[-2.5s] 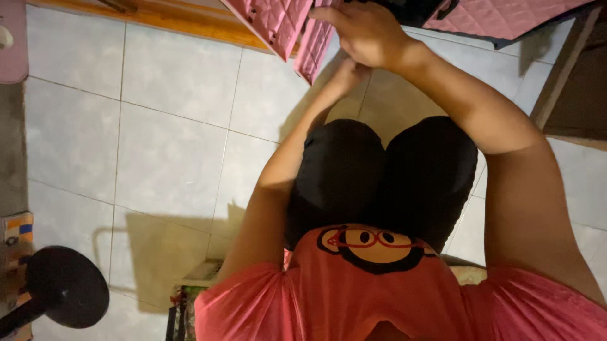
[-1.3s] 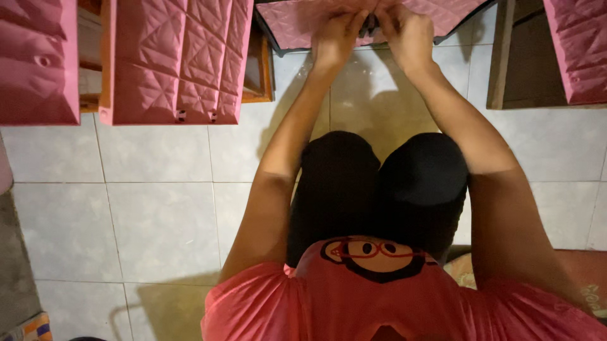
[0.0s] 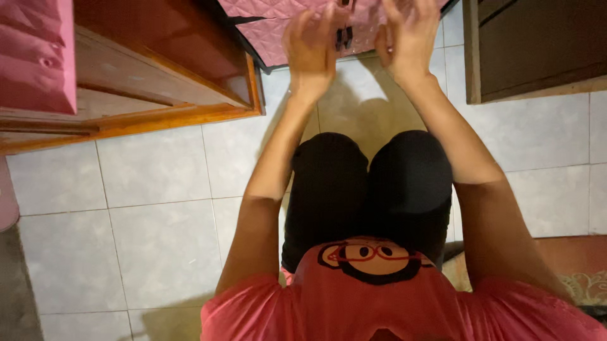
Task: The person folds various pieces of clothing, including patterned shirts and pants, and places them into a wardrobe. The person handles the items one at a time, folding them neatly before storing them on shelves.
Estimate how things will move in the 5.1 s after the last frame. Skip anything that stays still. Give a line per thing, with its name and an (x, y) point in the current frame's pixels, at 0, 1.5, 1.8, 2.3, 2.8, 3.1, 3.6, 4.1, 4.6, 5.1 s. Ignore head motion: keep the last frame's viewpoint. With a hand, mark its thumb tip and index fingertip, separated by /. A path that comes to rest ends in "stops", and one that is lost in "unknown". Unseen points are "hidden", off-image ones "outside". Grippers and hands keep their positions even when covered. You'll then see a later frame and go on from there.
pink quilted wardrobe door: (280, 9) (307, 68) (307, 68) (307, 68) (307, 68) (307, 68) (307, 68) (307, 68) (307, 68) hidden
pink quilted wardrobe door: (379, 9) (383, 56) (383, 56) (383, 56) (383, 56) (383, 56) (383, 56) (383, 56) hidden hidden
left hand: (328, 40)/(328, 8) (348, 66)/(342, 59) (350, 67)/(346, 62) (361, 75)/(363, 61) (401, 97)/(399, 68) (417, 96)/(422, 58) (430, 119)/(432, 82) outside outside outside
right hand: (391, 33)/outside (346, 75)/(349, 59) (349, 79)/(349, 60) (368, 77)/(361, 60) (401, 101)/(415, 62) (419, 101)/(438, 59) (439, 117)/(450, 82) outside outside outside

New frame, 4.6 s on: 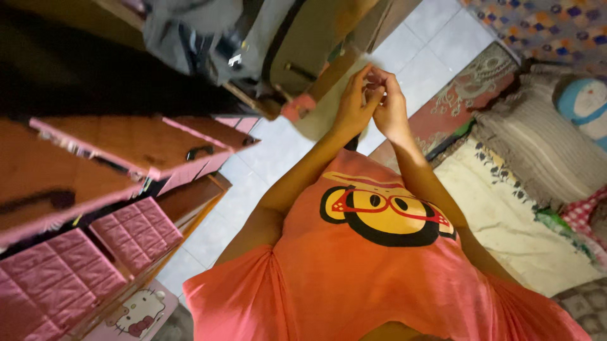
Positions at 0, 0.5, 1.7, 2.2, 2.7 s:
left hand: (381, 91)/(369, 66) outside outside outside outside
right hand: (370, 92)/(374, 71) outside outside outside outside

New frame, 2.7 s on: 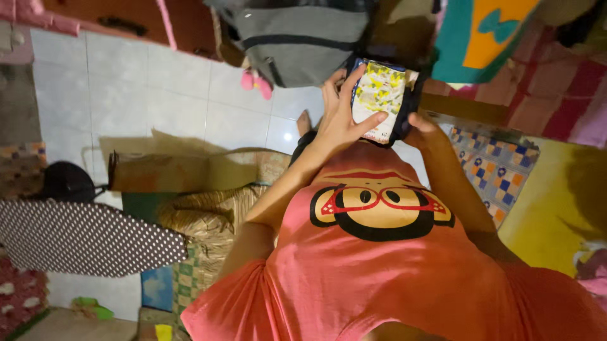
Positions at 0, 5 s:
right hand: (414, 119)/(391, 96) outside

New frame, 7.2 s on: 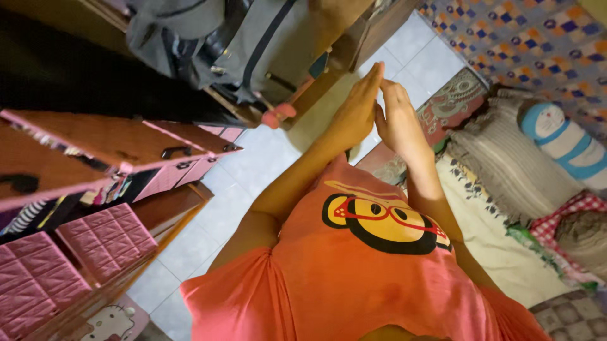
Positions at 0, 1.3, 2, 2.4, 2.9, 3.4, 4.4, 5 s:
teal and orange garment with bow: hidden outside outside outside outside outside (359, 20) (303, 193)
folded stack of pastel clothes: hidden outside outside outside outside outside outside (313, 165)
left hand: (372, 103)/(377, 63) outside outside outside outside outside (354, 23)/(345, 28) (303, 213)/(295, 204)
right hand: (376, 107)/(377, 76) outside outside outside outside outside outside/(352, 9) (302, 172)/(294, 178)

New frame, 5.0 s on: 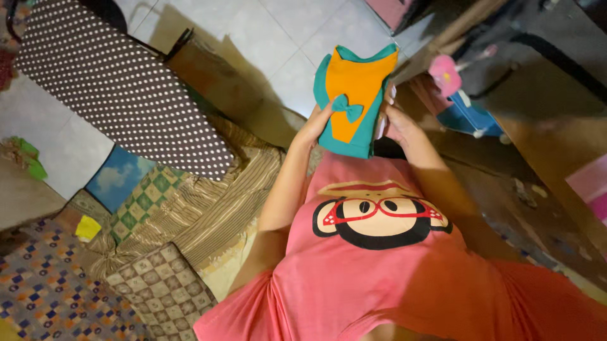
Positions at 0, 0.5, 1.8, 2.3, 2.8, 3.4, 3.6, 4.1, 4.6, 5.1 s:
teal and orange garment with bow: (354, 99) outside outside outside outside outside outside outside outside outside
folded stack of pastel clothes: (385, 112) outside outside outside outside hidden hidden hidden hidden hidden
left hand: (338, 98)/(342, 90) outside outside outside outside outside outside outside outside outside
right hand: (378, 98)/(367, 89) outside outside outside outside outside outside outside outside outside

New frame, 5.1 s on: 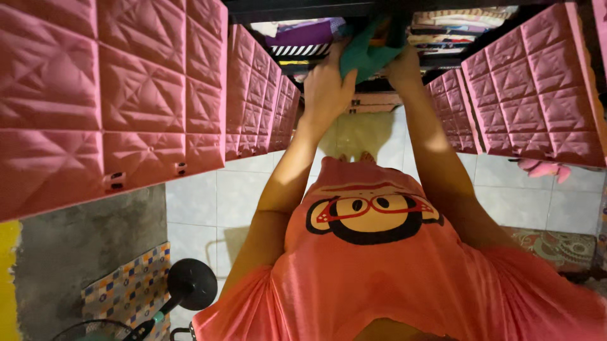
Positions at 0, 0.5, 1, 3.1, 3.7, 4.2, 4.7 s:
teal and orange garment with bow: (372, 49) (384, 82) (382, 112) (299, 37) hidden hidden hidden
left hand: (353, 71)/(343, 38) (399, 133)/(378, 87) (368, 130)/(364, 114) (312, 43)/(302, 35) (323, 65)/(324, 41) (364, 45)/(360, 22) (363, 124)/(360, 110)
right hand: (381, 50)/(383, 38) (414, 64)/(391, 55) (404, 99)/(388, 92) unknown

